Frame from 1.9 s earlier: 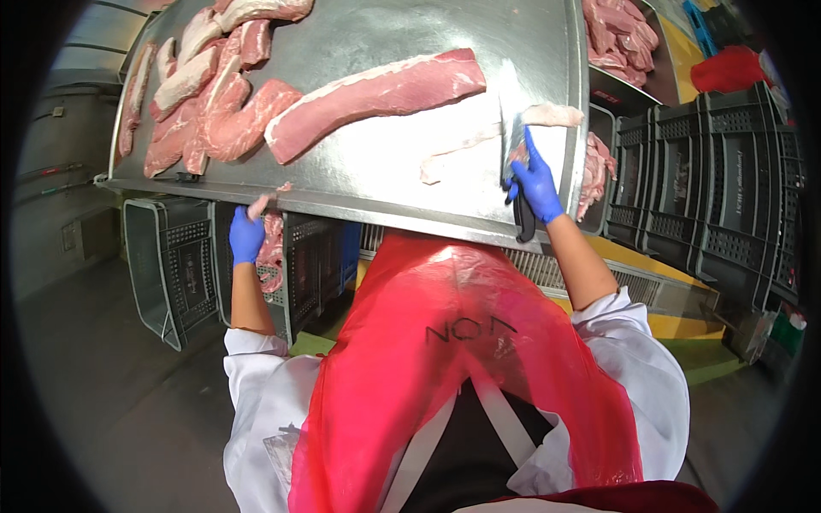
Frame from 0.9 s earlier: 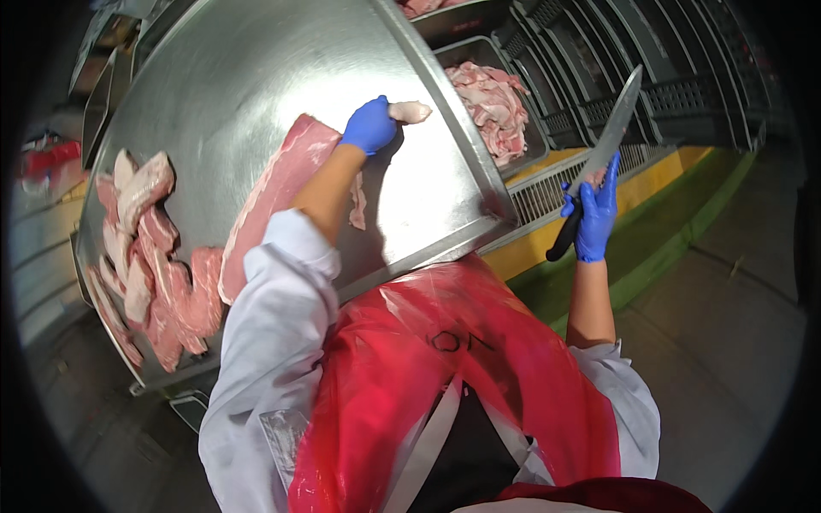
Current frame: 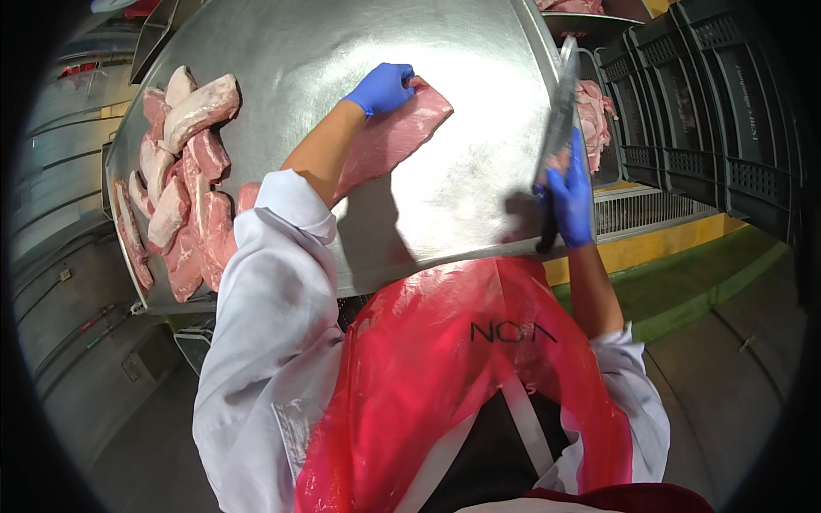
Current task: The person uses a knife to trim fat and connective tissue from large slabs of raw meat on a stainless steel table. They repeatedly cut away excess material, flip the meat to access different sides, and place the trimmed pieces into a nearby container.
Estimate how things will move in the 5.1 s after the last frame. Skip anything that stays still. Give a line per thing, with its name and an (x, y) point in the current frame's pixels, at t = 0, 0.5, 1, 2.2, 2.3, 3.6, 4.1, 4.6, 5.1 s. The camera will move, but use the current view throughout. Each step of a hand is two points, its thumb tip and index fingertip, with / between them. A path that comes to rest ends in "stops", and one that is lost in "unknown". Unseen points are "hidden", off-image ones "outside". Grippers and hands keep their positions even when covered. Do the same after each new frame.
large black-handled knife: (557, 141) (461, 157) (428, 148) (362, 184) (358, 192) (309, 251) (305, 266) (451, 245) (505, 185)
long lean pork loin: (366, 154) (359, 157) (356, 157) (334, 174) (326, 180) hidden hidden (340, 161) (340, 161)
long thin strip of fat and meat: hidden hidden (415, 77) (345, 101) (336, 107) hidden hidden hidden (391, 196)
left hand: (410, 89)/(405, 83) (403, 91)/(399, 91) (414, 76)/(413, 71) (369, 23)/(370, 27) (359, 24)/(360, 28) unknown
right hand: (550, 170)/(569, 134) (456, 157)/(452, 116) (423, 139)/(430, 104) (360, 187)/(365, 145) (359, 200)/(361, 157) (308, 253)/(296, 218) (315, 274)/(291, 245) (485, 256)/(451, 223) (525, 203)/(510, 165)

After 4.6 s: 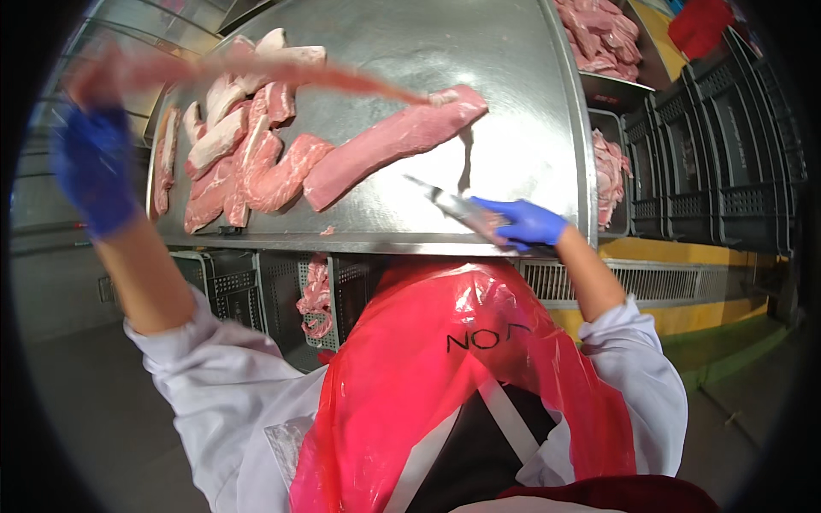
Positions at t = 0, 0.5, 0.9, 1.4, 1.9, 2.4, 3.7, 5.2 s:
large black-handled knife: (472, 215) (526, 187) (509, 166) (558, 184) (495, 218) (466, 200) (503, 151) (472, 87)
long lean pork loin: (391, 139) (391, 139) (391, 139) (391, 139) (391, 139) (391, 139) (391, 139) (469, 144)
long thin strip of fat and meat: hidden (427, 181) (434, 204) (425, 152) (425, 210) (421, 176) hidden hidden
right hand: (500, 232)/(476, 197) (540, 206)/(533, 171) (523, 180)/(512, 153) (564, 200)/(563, 168) (519, 229)/(501, 203) (496, 212)/(463, 188) (504, 171)/(518, 139) (466, 98)/(475, 72)

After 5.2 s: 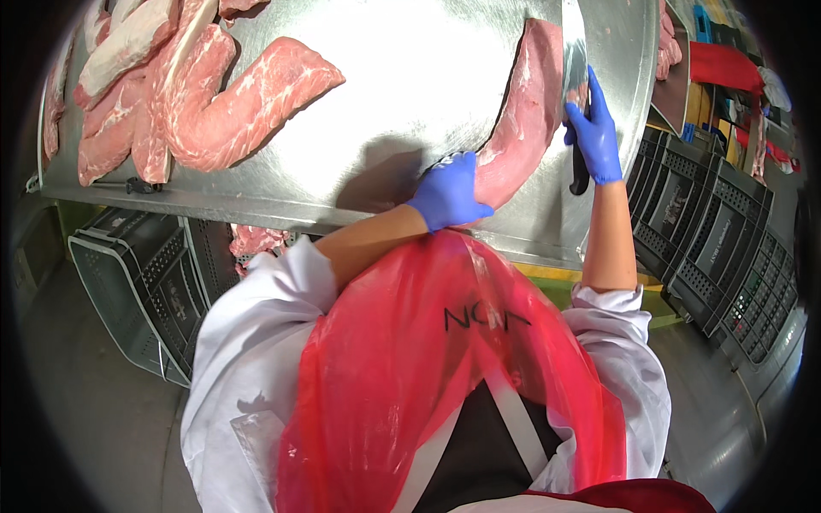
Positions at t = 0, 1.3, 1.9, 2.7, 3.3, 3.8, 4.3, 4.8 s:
large black-handled knife: (576, 87) (521, 136) (498, 215) (548, 172) (574, 182) (524, 104) (541, 187) (587, 226)
long lean pork loin: (523, 128) (501, 139) (513, 151) (513, 153) (513, 153) (513, 153) (472, 106) (677, 60)
left hand: (484, 205)/(470, 165) (479, 147)/(472, 148) (486, 151)/(483, 151) (410, 203)/(401, 181) (308, 170)/(305, 166) (409, 201)/(393, 178) (453, 124)/(415, 88) (615, 64)/(608, 31)
right hand: (567, 99)/(584, 69) (520, 148)/(537, 106) (504, 230)/(497, 186) (560, 195)/(557, 156) (575, 204)/(580, 174) (544, 137)/(539, 96) (555, 212)/(551, 175) (579, 252)/(598, 224)

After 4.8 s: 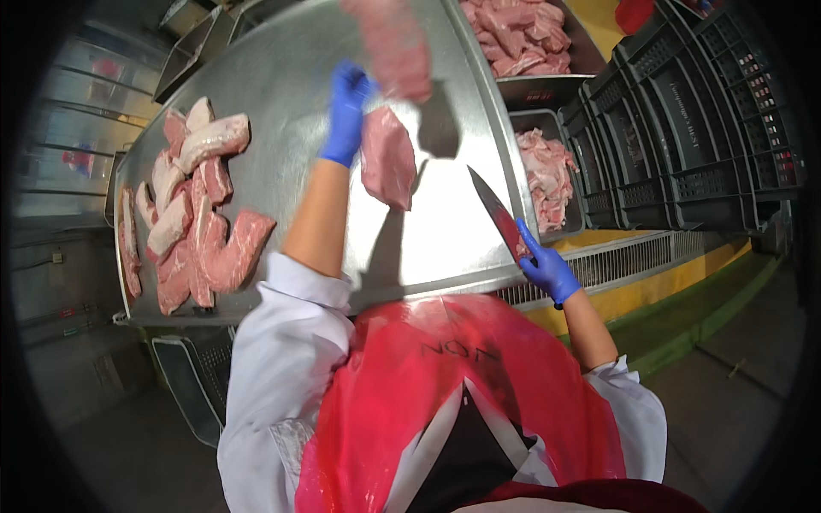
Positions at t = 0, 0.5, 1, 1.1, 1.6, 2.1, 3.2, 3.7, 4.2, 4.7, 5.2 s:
large black-handled knife: (509, 231) (540, 272) (529, 226) (524, 228) (477, 216) (510, 225) (490, 184) (404, 96) (385, 85) (370, 104) (401, 135)
short cut piece of pork loin: (387, 156) (353, 180) hidden hidden hidden hidden hidden hidden hidden hidden hidden
marbled pork loin with fat cap: (231, 256) (231, 256) (231, 256) (231, 256) (234, 261) (244, 179) (346, 173) (344, 170) (347, 157) (347, 159) (332, 178)
left hand: (363, 105)/(355, 89) (346, 173)/(349, 168) (401, 122)/(380, 96) (366, 192)/(342, 163) (282, 234)/(271, 216) (200, 106)/(199, 95) (338, 82)/(335, 83) (331, 82)/(314, 84) (349, 83)/(331, 69) (349, 78)/(329, 68) (298, 98)/(298, 92)
right hand: (521, 261)/(520, 221) (538, 298)/(552, 261) (535, 257)/(539, 218) (530, 264)/(537, 225) (491, 249)/(489, 206) (515, 256)/(521, 212) (490, 210)/(498, 173) (402, 105)/(410, 84) (383, 87)/(388, 68) (370, 101)/(367, 90) (406, 157)/(407, 126)

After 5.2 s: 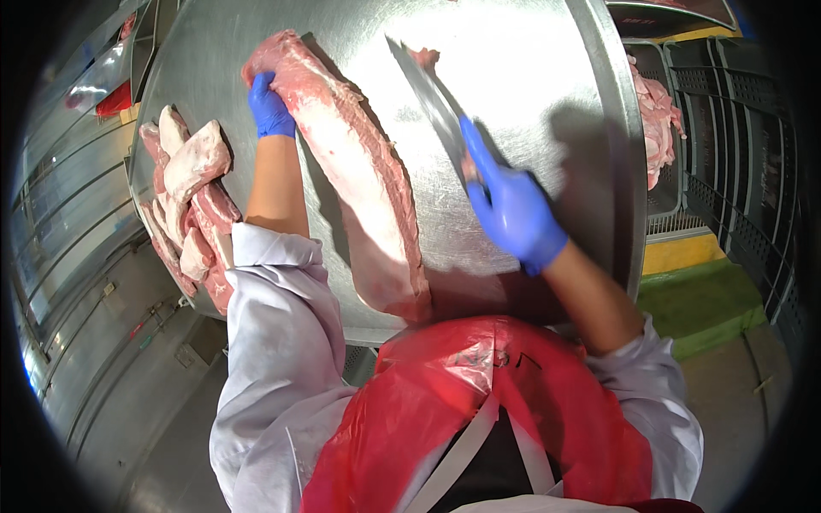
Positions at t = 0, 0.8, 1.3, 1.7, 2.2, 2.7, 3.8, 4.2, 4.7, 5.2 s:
large black-handled knife: (455, 141) (373, 81) (435, 108) (341, 55) (358, 84) (427, 154) (418, 190) (428, 226) (508, 355) (603, 303)
marbled pork loin with fat cap: (359, 173) (372, 173) (361, 178) (366, 177) (373, 181) (366, 186) (392, 190) (392, 202) (387, 184) (343, 205)
left hand: (271, 73)/(270, 60) (313, 36)/(280, 35) (265, 76)/(266, 61) (275, 69)/(269, 57) (288, 60)/(274, 58) (302, 82)/(262, 75) (353, 133)/(322, 113) (390, 221)/(367, 191) (400, 187)/(339, 158) (309, 221)/(297, 205)
right hand: (468, 181)/(465, 122) (382, 83)/(373, 45) (460, 155)/(445, 88) (341, 59)/(325, 20) (363, 91)/(342, 52) (448, 179)/(438, 123) (415, 203)/(409, 151) (429, 242)/(421, 191) (520, 384)/(518, 346) (600, 334)/(619, 284)

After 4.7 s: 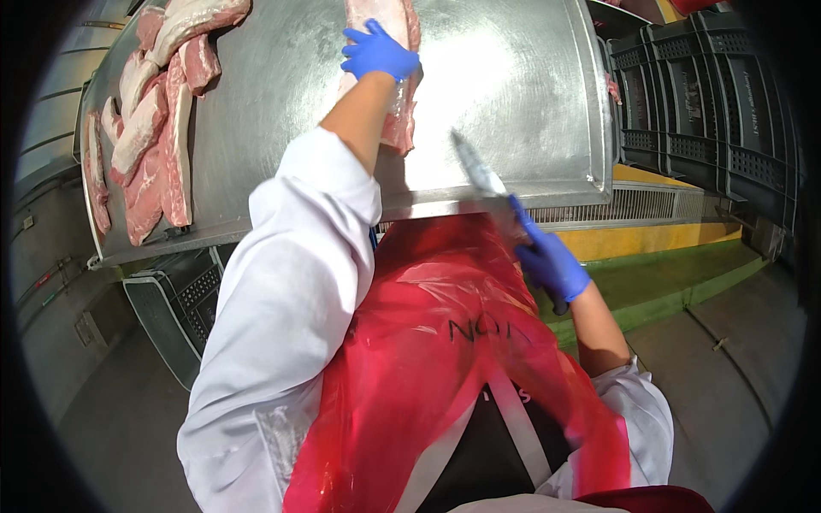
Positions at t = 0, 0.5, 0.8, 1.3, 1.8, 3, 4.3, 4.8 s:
large black-handled knife: (505, 212) (586, 156) (582, 94) (534, 77) (464, 24) (324, 39) (348, 175) (400, 235)
marbled pork loin with fat cap: (385, 64) (339, 70) (353, 63) (320, 94) (340, 78) (324, 82) hidden (306, 113)
thick strip of pink meat: hidden outside outside (276, 42) outside (295, 15) hidden hidden
left hand: (406, 54)/(360, 23) (306, 67)/(292, 64) (360, 2)/outside (259, 62)/(255, 63) outside outside unknown
right hand: (522, 251)/(515, 199) (590, 186)/(595, 140) (589, 124)/(592, 79) (541, 104)/(546, 61) (460, 42)/(469, 3) (342, 42)/(318, 25) (356, 176)/(336, 151) (425, 227)/(373, 216)

